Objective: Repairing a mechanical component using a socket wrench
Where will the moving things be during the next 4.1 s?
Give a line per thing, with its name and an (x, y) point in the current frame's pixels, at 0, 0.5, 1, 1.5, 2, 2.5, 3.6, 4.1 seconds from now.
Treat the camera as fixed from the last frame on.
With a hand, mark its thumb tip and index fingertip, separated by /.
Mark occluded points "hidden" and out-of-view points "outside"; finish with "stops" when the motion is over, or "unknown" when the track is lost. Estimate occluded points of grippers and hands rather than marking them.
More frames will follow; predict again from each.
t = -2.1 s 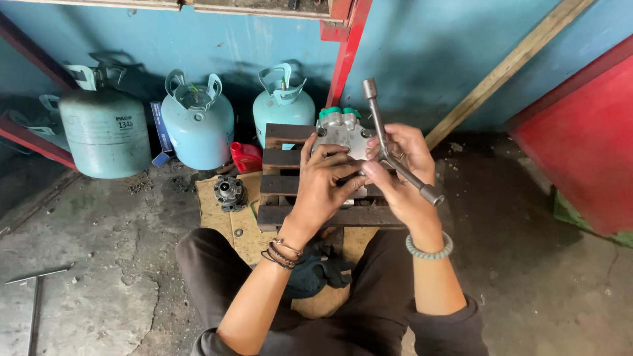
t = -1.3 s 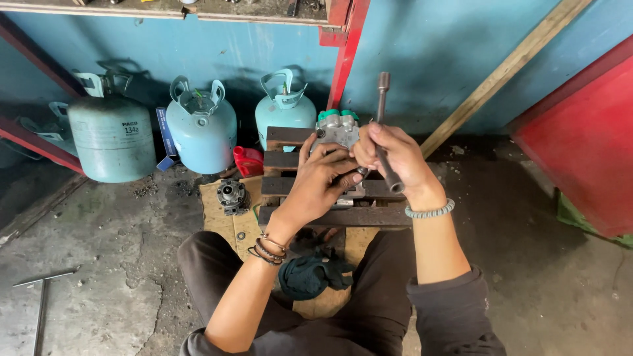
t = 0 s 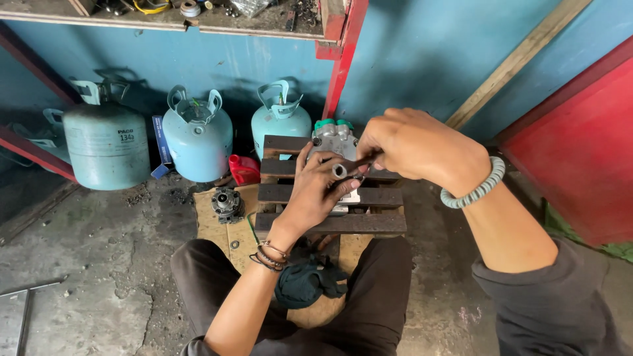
Y-shaped metal socket wrench: (376, 156) (387, 148) (373, 155) (369, 151) (370, 150) (371, 153) (370, 151) (378, 153)
right hand: (379, 167)/(370, 166) (384, 140)/(415, 165) (358, 153)/(372, 142) (368, 148)/(353, 150) (358, 168)/(359, 133) (360, 151)/(375, 139) (344, 158)/(403, 138) (367, 147)/(384, 132)

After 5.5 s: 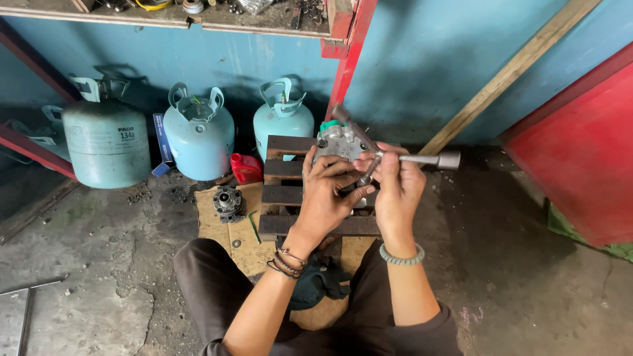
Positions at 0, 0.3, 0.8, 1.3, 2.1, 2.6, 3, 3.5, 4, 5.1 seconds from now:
right hand: (392, 154)/(376, 146) (400, 130)/(383, 157) (380, 184)/(395, 132) (407, 142)/(382, 147) (375, 190)/(392, 139) (401, 148)/(377, 151) (392, 138)/(384, 169) (387, 182)/(390, 147) (405, 143)/(379, 157) (403, 139)/(379, 168)

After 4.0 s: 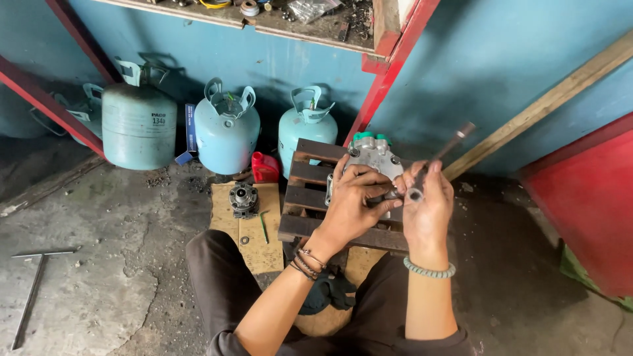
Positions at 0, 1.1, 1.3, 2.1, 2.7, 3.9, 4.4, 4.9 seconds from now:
Y-shaped metal socket wrench: (420, 176) (421, 175) (428, 172) (420, 173) (429, 164) (422, 177) (424, 169) (432, 169)
right hand: (444, 162)/(416, 172) (441, 158)/(413, 183) (448, 162)/(411, 165) (427, 171)/(410, 140) (448, 148)/(420, 169) (408, 179)/(426, 158) (437, 153)/(419, 179) (411, 174)/(428, 139)

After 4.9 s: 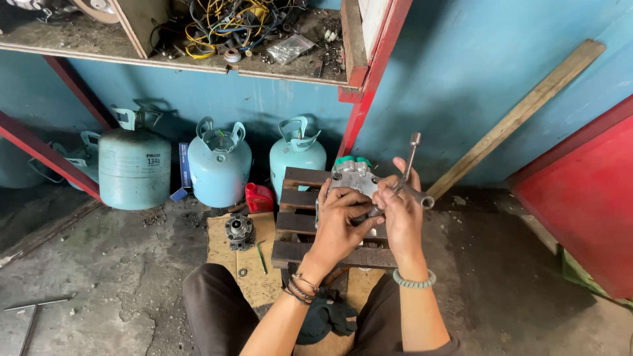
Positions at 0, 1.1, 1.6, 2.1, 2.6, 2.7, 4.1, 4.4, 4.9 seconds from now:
Y-shaped metal socket wrench: (404, 184) (389, 189) (396, 183) (398, 187) (388, 192) (390, 189) (401, 187) (392, 189) (389, 190)
right hand: (385, 190)/(398, 157) (388, 181)/(379, 180) (410, 166)/(389, 189) (393, 195)/(405, 164) (385, 192)/(378, 171) (394, 185)/(375, 172) (409, 186)/(391, 169) (391, 184)/(374, 178) (401, 175)/(382, 188)

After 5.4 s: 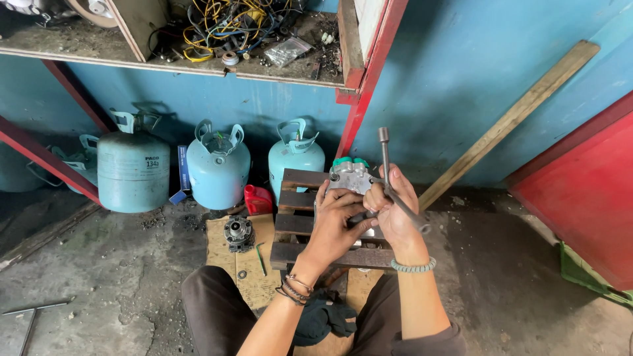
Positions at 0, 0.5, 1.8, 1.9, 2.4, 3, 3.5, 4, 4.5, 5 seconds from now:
right hand: (397, 167)/(385, 179) (392, 201)/(396, 178) (395, 187)/(391, 172) (403, 188)/(394, 174) (399, 169)/(386, 194) (390, 191)/(395, 175) (409, 167)/(390, 187) (399, 180)/(377, 184) (391, 189)/(400, 178) (407, 170)/(386, 191)

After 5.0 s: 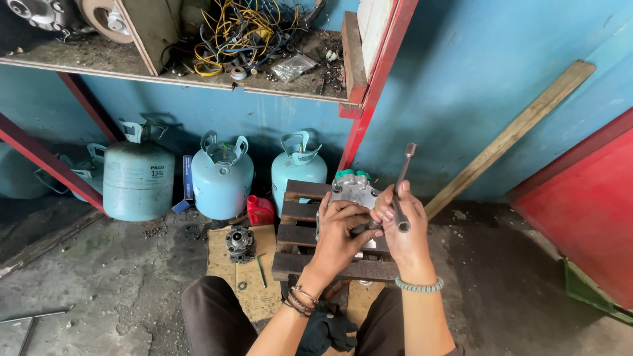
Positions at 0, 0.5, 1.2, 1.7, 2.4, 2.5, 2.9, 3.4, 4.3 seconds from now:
right hand: (408, 181)/(388, 202) (381, 212)/(398, 181) (407, 184)/(388, 197) (380, 202)/(399, 174) (386, 199)/(387, 177) (392, 198)/(386, 177) (403, 190)/(388, 193) (381, 207)/(398, 175) (401, 185)/(383, 183)

